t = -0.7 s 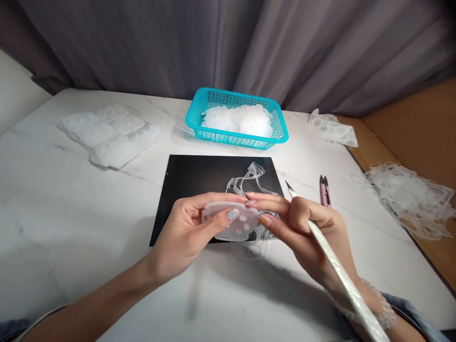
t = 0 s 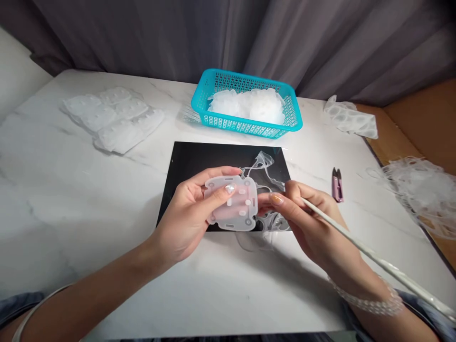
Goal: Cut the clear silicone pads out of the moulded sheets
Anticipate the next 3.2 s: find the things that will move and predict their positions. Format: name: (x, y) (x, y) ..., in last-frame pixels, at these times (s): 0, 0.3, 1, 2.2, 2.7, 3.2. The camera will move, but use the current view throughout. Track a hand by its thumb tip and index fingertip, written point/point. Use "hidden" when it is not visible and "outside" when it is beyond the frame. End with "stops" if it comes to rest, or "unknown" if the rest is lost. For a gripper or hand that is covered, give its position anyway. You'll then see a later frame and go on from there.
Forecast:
clear silicone pad: (232, 202) (230, 201) (240, 196) (255, 204) (256, 200) (241, 184)
white-handled craft knife: (360, 245) (344, 256) (348, 246) (348, 239) (348, 229) (356, 227)
left hand: (237, 183)/(240, 172) (234, 183)/(237, 171) (228, 182)/(231, 165) (247, 213)/(239, 227) (244, 199)/(238, 223) (229, 182)/(232, 191)
right hand: (269, 196)/(301, 215) (251, 216)/(296, 222) (271, 204)/(316, 220) (278, 200)/(322, 220) (279, 199)/(320, 217) (297, 175)/(315, 200)

